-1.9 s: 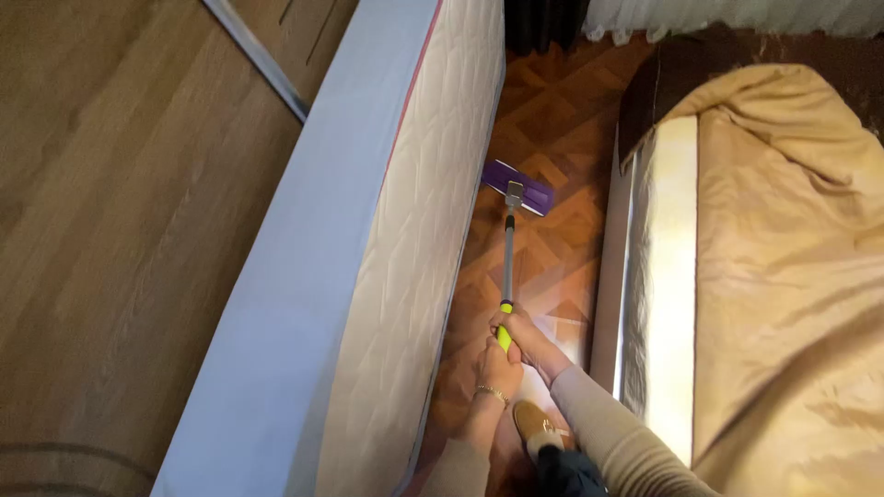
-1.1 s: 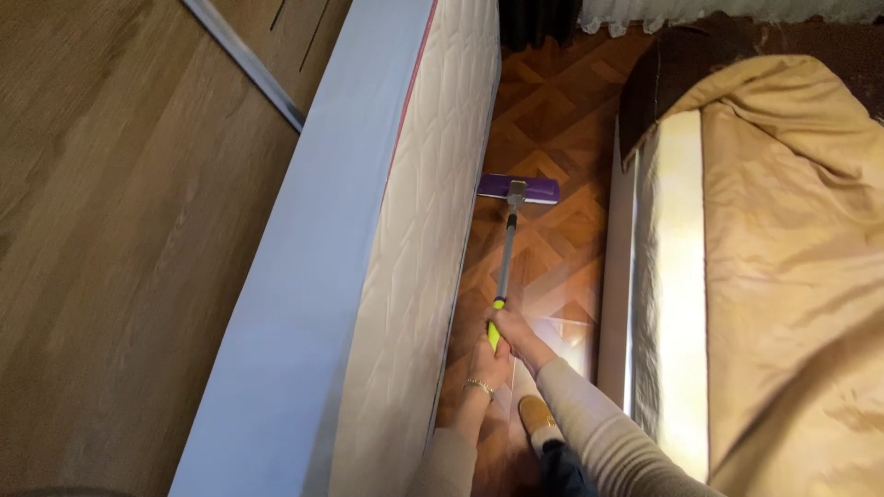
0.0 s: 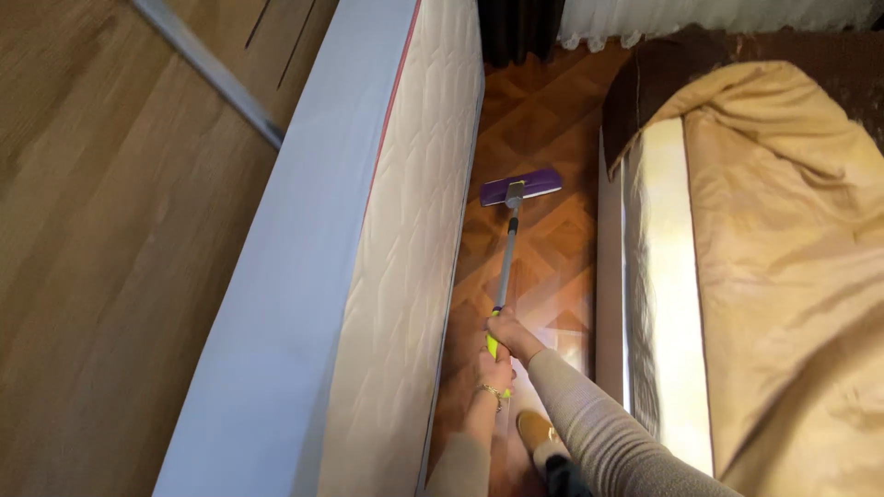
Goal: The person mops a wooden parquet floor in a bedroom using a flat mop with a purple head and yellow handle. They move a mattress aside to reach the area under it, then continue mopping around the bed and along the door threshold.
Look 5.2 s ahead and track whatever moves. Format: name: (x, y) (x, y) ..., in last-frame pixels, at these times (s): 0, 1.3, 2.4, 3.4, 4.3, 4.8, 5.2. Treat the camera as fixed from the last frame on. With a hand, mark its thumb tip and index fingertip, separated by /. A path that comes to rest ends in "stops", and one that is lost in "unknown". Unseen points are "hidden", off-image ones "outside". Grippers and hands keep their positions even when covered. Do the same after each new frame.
flat mop with purple head and yellow handle: (508, 255) (474, 285) outside (529, 390) outside (493, 468) outside
left hand: (499, 346)/(498, 352) (483, 345)/(475, 355) outside outside outside outside outside
right hand: (484, 322)/(496, 319) (455, 325)/(463, 332) outside (532, 448)/(543, 441) outside (475, 491)/(484, 494) outside

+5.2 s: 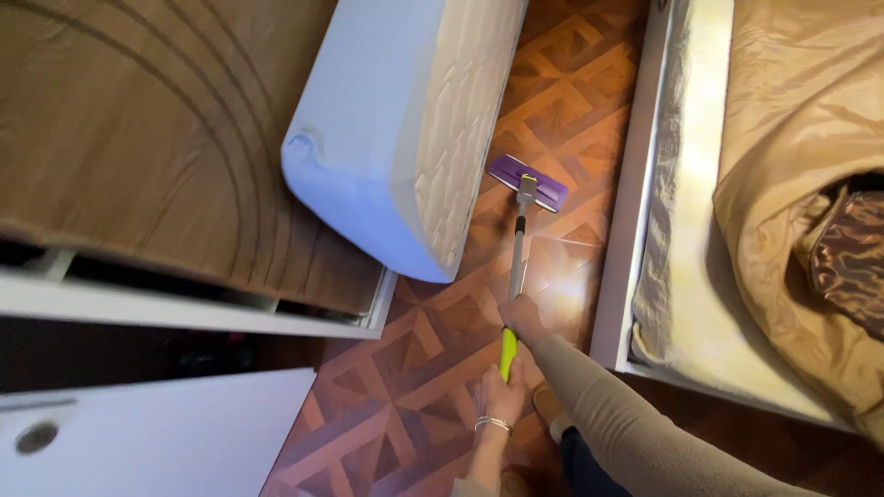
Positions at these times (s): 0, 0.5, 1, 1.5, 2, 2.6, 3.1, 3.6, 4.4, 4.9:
flat mop with purple head and yellow handle: (518, 255) (488, 357) (521, 246) (537, 254) (503, 373) (525, 339) (566, 293) (502, 402) (442, 413) (475, 315)
left hand: (517, 360)/(505, 379) (485, 496)/outside (533, 318)/(519, 336) (564, 347)/(566, 373) outside (499, 473)/(470, 476) (567, 396)/(552, 422) outside outside (464, 428)/(441, 424)
right hand: (505, 308)/(510, 308) (473, 406)/(471, 410) (506, 276)/(514, 280) (527, 298)/(538, 291) (476, 400)/(486, 402) (485, 365)/(495, 362) (550, 342)/(549, 337) (472, 417)/(474, 430) (428, 413)/(434, 414) (467, 322)/(473, 324)

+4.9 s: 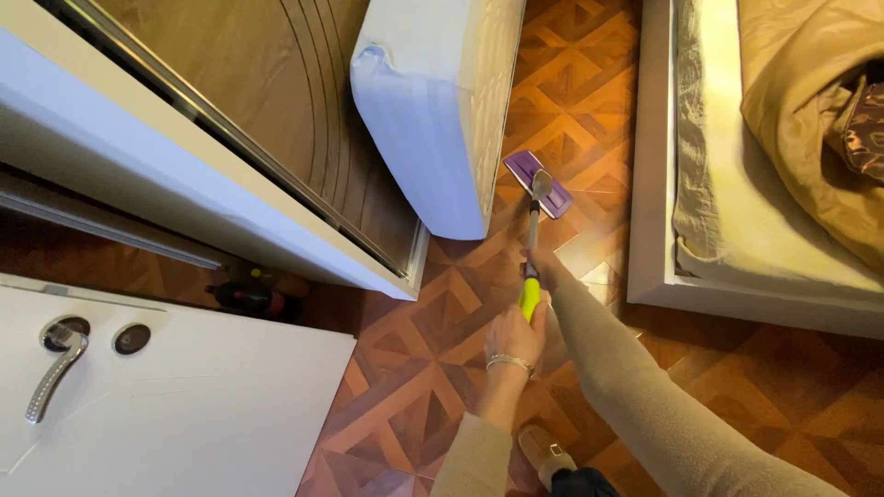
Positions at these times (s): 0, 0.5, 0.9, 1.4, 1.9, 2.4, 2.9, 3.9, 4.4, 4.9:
flat mop with purple head and yellow handle: (533, 232) (519, 299) (476, 361) (551, 401) (601, 347) (622, 336) (613, 317) (559, 336) (472, 386) (519, 335)
left hand: (545, 308)/(518, 318) (507, 394)/(500, 419) outside outside (577, 473)/(533, 453) (584, 459)/(561, 432) (554, 405)/(535, 387) (470, 468)/(459, 454) outside (482, 468)/(455, 459)
right hand: (519, 253)/(524, 256) (506, 330)/(507, 332) (459, 372)/(457, 373) (508, 385)/(507, 393) (558, 337)/(556, 337) (584, 338)/(584, 339) (559, 320)/(559, 324) (527, 352)/(529, 350) (447, 393)/(445, 389) (491, 336)/(497, 339)

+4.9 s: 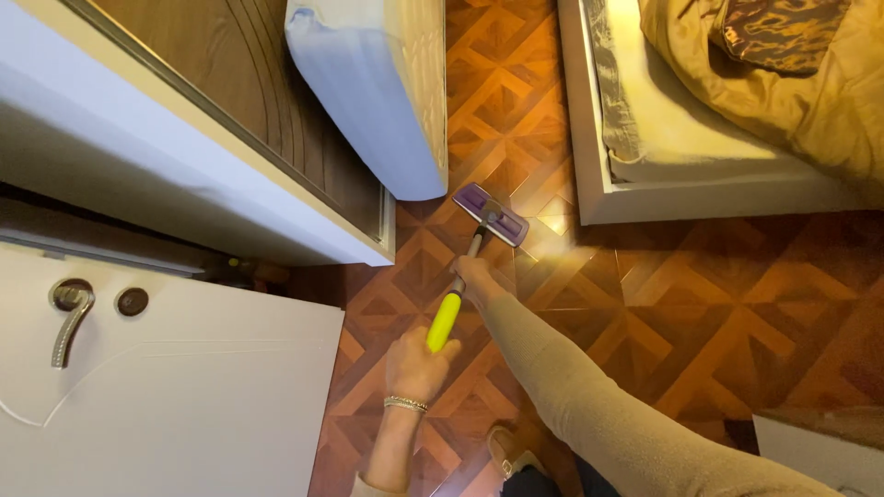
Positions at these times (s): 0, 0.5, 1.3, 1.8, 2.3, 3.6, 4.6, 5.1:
flat mop with purple head and yellow handle: (472, 250) (511, 181) (582, 64) (593, 20) (589, 32) (551, 16) outside outside
brown and gold satin bedspread: (773, 76) (773, 76) (739, 55) (711, 41) (711, 39) (656, 56) (632, 78) (616, 64)
left hand: (456, 344)/(433, 348) (555, 171)/(530, 132) (633, 13)/outside outside outside outside outside outside
right hand: (453, 269)/(459, 273) (477, 175)/(477, 180) (648, 118)/(659, 104) (656, 95)/(654, 91) (615, 89)/(622, 86) (590, 92)/(588, 88) (601, 73)/(600, 79) (542, 77)/(545, 71)

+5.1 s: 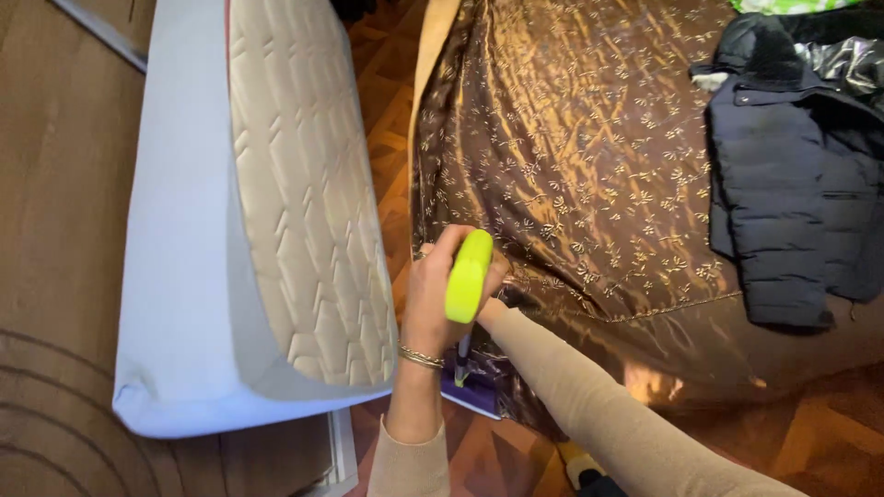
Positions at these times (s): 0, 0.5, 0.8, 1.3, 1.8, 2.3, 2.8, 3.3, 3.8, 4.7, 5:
flat mop with purple head and yellow handle: (464, 331) (362, 464) outside outside outside outside outside outside outside stops
mattress with light blue sheet: (256, 207) (256, 207) (256, 207) (256, 207) (256, 207) (256, 207) (256, 207) (256, 207) (241, 236) (337, 195) (440, 177)
brown and gold satin bedspread: (580, 193) (630, 185) stops
left hand: (495, 271)/(479, 239) (411, 354)/(401, 324) (364, 394)/(354, 371) outside outside outside outside outside (236, 356)/(223, 369) (288, 320)/(324, 325) (422, 290)/(455, 304)
right hand: (486, 283)/(490, 265) (457, 321)/(459, 313) (411, 349)/(411, 355) (407, 424)/(415, 423) (388, 476)/(392, 471) (335, 466)/(338, 465) (289, 465)/(301, 455) (244, 483)/(231, 463) (287, 319)/(316, 295) (436, 248)/(445, 265) (573, 206)/(579, 229)

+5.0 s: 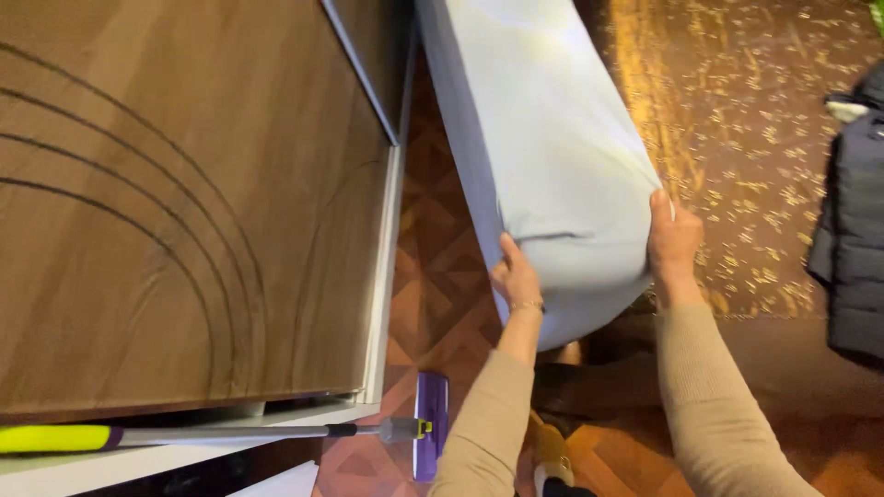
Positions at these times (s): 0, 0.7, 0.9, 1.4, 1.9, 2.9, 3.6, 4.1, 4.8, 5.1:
flat mop with purple head and yellow handle: (221, 435) (221, 435) (221, 435) (221, 435) (221, 435) (221, 435) (221, 435) (221, 435) outside outside
mattress with light blue sheet: (539, 145) (546, 154) (550, 168) (561, 169) (550, 144) (594, 160) (547, 181) (524, 243) stops
left hand: (504, 236)/(524, 259) (519, 297)/(529, 323) (517, 320)/(520, 351) (529, 296)/(528, 319) (563, 219)/(507, 194) (582, 232)/(529, 209) (534, 290)/(506, 260) (324, 361)/(318, 348) (263, 360)/(260, 361) (325, 414)/(327, 406)
right hand: (654, 194)/(649, 218) (668, 291)/(661, 315) (665, 316)/(669, 351) (683, 310)/(689, 330) (619, 150)/(637, 174) (658, 200)/(678, 181) (493, 247)/(493, 220) (438, 318)/(444, 304) (326, 397)/(329, 390) (309, 418)/(315, 429)

